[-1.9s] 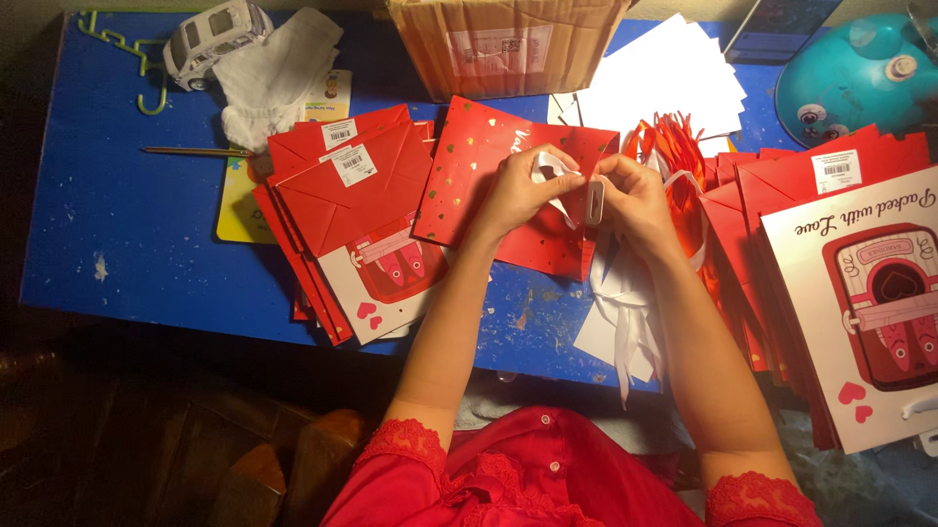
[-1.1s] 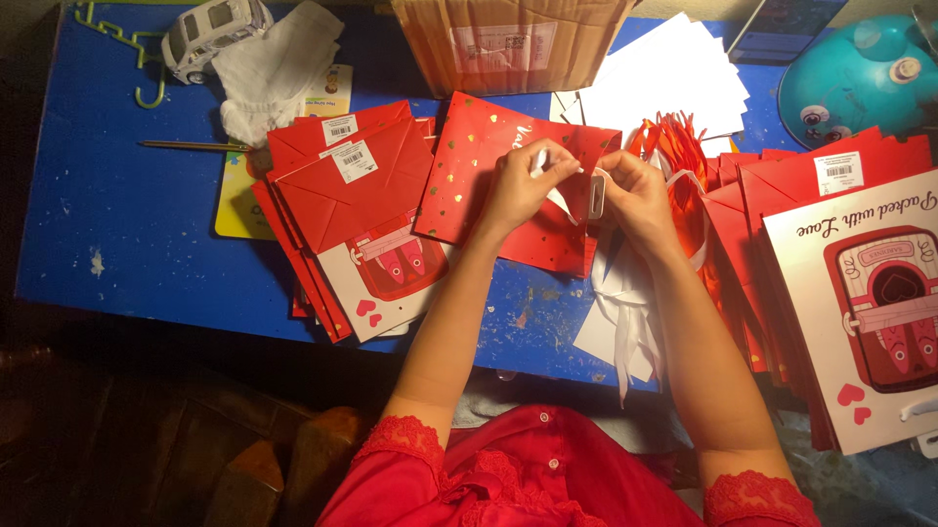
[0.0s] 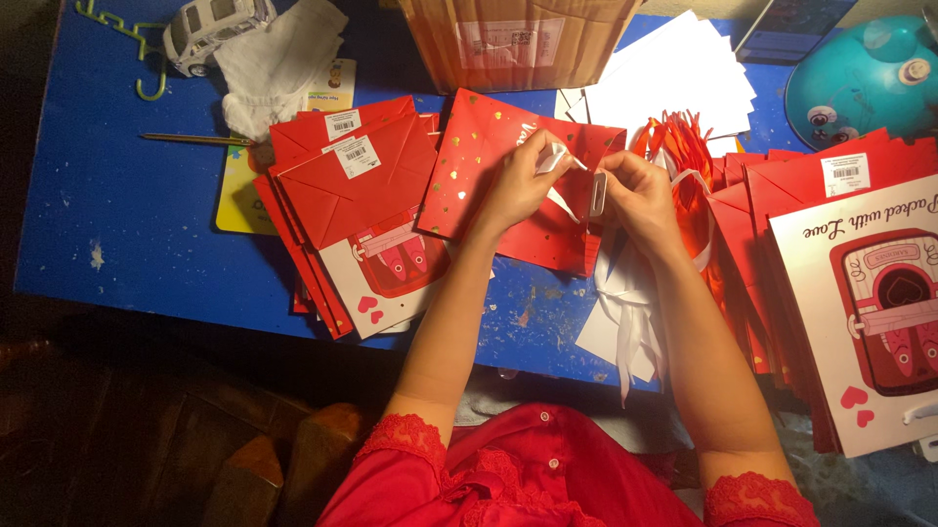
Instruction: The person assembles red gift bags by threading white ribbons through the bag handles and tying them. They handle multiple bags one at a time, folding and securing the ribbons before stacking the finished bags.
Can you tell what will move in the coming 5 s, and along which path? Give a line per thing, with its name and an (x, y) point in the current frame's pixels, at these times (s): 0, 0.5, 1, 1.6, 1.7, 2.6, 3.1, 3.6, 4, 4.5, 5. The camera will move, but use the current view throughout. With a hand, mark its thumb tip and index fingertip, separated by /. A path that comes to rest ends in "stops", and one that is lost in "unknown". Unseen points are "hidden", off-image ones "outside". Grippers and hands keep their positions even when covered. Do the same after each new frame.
white ribbon: (554, 165) (552, 164) (554, 165) (554, 163) (554, 163) (559, 165) (560, 165) (557, 162) (546, 127) stops
left hand: (577, 157)/(565, 152) (575, 152)/(569, 154) (581, 165)/(574, 164) (578, 157)/(570, 159) (578, 158)/(570, 160) (580, 156)/(571, 157) (584, 172)/(579, 157) (578, 154)/(570, 150) (615, 220)/(589, 182) (596, 206)/(575, 188) (599, 201)/(572, 191)
right hand: (599, 169)/(596, 174) (598, 170)/(596, 174) (599, 174)/(597, 168) (599, 173)/(599, 175) (600, 174)/(600, 176) (607, 172)/(610, 168) (604, 172)/(609, 168) (603, 169)/(616, 151) (613, 161)/(615, 147) (605, 182)/(601, 180) (585, 207)/(591, 195)

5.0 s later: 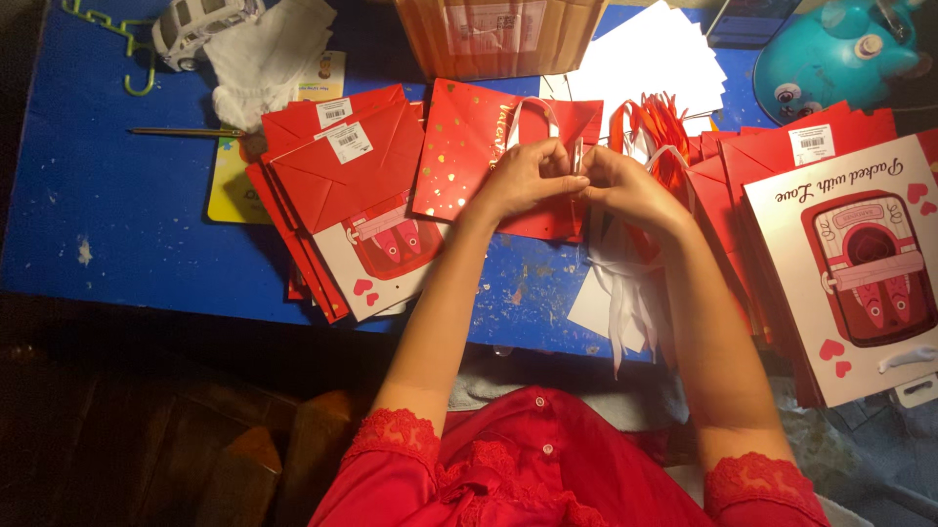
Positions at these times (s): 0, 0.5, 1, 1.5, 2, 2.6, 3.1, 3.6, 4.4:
white ribbon: (528, 111) (522, 112) (514, 140) (517, 138) (517, 143) (507, 154) (485, 158) (486, 163) hidden
left hand: (585, 184)/(559, 176) (584, 176)/(556, 180) (582, 179)/(556, 187) (586, 184)/(557, 188) (585, 180)/(556, 185) (571, 196)/(564, 189) stops
right hand: (571, 191)/(577, 180) (580, 177)/(582, 174) (603, 175)/(600, 159) (595, 173)/(599, 167) (583, 190)/(590, 179) (609, 174)/(610, 160) (585, 189)/(588, 172) (584, 197)/(585, 173) (586, 205)/(583, 172)

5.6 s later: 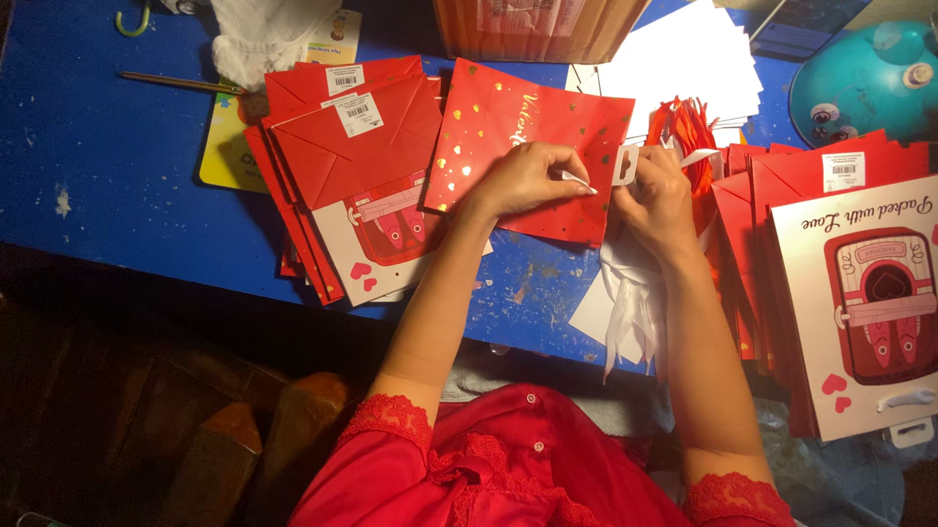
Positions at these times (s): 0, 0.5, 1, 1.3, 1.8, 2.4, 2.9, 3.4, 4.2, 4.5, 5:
white ribbon: (572, 180) (571, 182) (575, 189) (579, 191) (585, 194) (592, 194) (593, 194) (594, 197) (607, 182) (684, 182) (641, 286)
left hand: (583, 194)/(582, 186) (584, 195)/(583, 187) (578, 200)/(578, 190) (574, 197)/(577, 188) (582, 198)/(577, 191) (586, 197)/(583, 187) (590, 195)/(586, 191) (587, 204)/(584, 197) (606, 194)/(583, 178) (599, 195)/(578, 180) (590, 187)/(572, 175)
right hand: (615, 186)/(614, 167) (602, 196)/(601, 177) (617, 196)/(615, 170) (604, 203)/(601, 182) (614, 188)/(612, 169) (627, 183)/(635, 169) (623, 197)/(618, 173) (607, 209)/(606, 182) (619, 194)/(619, 182) (727, 169)/(725, 166) (681, 300)/(674, 280)

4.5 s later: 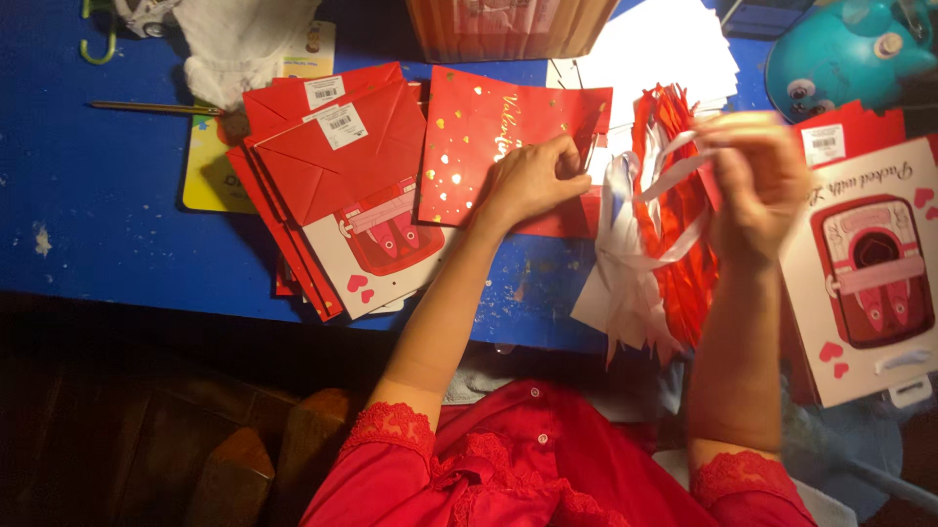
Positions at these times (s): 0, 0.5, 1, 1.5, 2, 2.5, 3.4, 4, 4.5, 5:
red gift bag with gold hearts: (513, 152) (512, 152) (494, 154) (554, 204) (602, 259) (600, 258) (606, 222) (585, 242) (610, 177) (591, 155)
white ribbon: (671, 164) (637, 269) hidden hidden hidden hidden hidden hidden hidden hidden
left hand: (586, 183)/(565, 170) (577, 176)/(558, 165) (554, 145)/(544, 131) (583, 244)/(561, 222) (589, 204)/(587, 185) (574, 191)/(570, 191) (535, 172)/(530, 172) (544, 124)/(534, 118) (508, 153)/(504, 127) (480, 157)/(485, 122)
right hand: (712, 147)/(710, 145) (677, 280)/(668, 260) (618, 237)/(630, 208) (632, 191)/(624, 157) (636, 218)/(624, 210) (610, 295)/(602, 280) (545, 215)/(564, 204) (617, 282)/(593, 245) (835, 111)/(810, 73) (686, 99)/(656, 83)

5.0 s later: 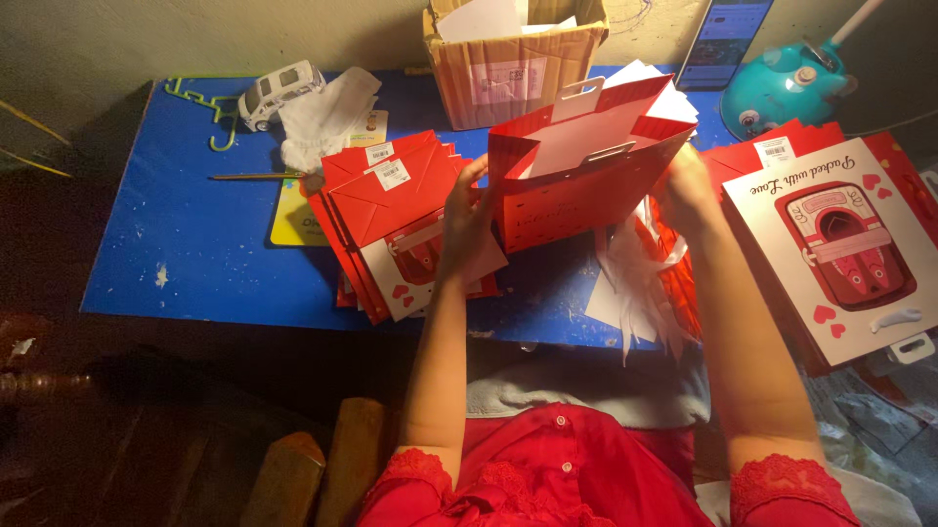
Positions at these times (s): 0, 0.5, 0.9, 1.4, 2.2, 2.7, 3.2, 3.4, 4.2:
red gift bag with gold hearts: (583, 168) (576, 223) (567, 234) (567, 237) (539, 214) (489, 155) (422, 212) (404, 248) (404, 248)
white 'Packed with Love' gift bag: (843, 246) (843, 246) (843, 246) (843, 246) (843, 246) (843, 246) (843, 246) (843, 246) (813, 273)
left hand: (497, 176)/(500, 158) (480, 186)/(512, 197) (513, 227)/(507, 215) (522, 198)/(500, 135) (482, 173)/(475, 148) (354, 178)/(300, 165) (365, 134)/(355, 118) (404, 148)/(426, 127) (838, 388)/(875, 345)
right hand: (656, 128)/(633, 122) (669, 172)/(626, 187) (626, 234)/(639, 190) (623, 189)/(657, 126) (622, 174)/(610, 155) (560, 128)/(556, 89) (469, 173)/(463, 148) (490, 209)/(483, 204) outside/(927, 385)

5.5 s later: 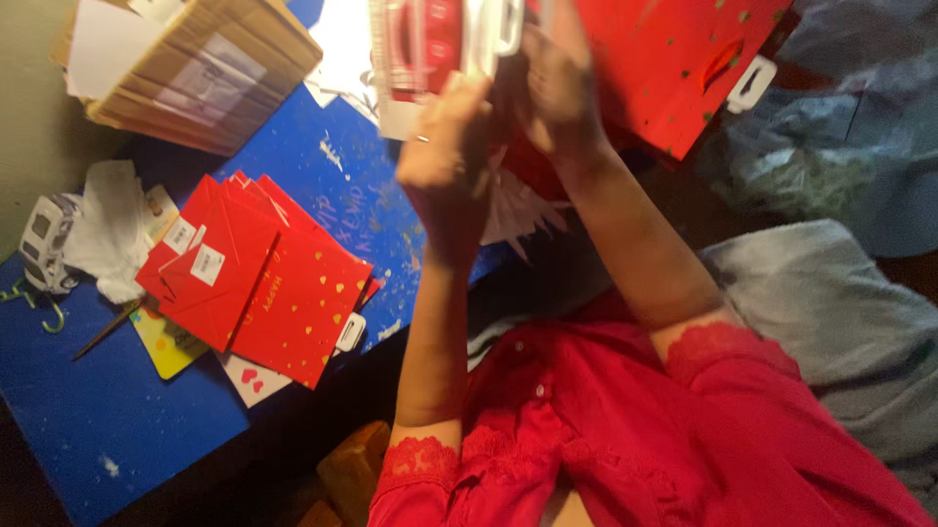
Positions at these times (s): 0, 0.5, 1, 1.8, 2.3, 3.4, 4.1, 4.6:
white 'Packed with Love' gift bag: (437, 51) (321, 155) (338, 170) (340, 146) stops
white ribbon handle: hidden hidden (374, 129) (393, 117) (393, 125) (382, 152) (377, 136) (380, 132)
left hand: (479, 117)/(479, 80) (417, 147)/(403, 124) (387, 115)/(377, 105) (386, 110)/(387, 115) (383, 108)/(389, 113) (374, 133)/(370, 139) (367, 123)/(367, 129) (371, 124)/(369, 133)
right hand: (529, 39)/outside (359, 78)/(333, 33) (362, 113)/(339, 76) (376, 64)/(365, 55) (383, 94)/(362, 77) (387, 131)/(386, 114) (395, 94)/(390, 97) (388, 74)/(375, 64)

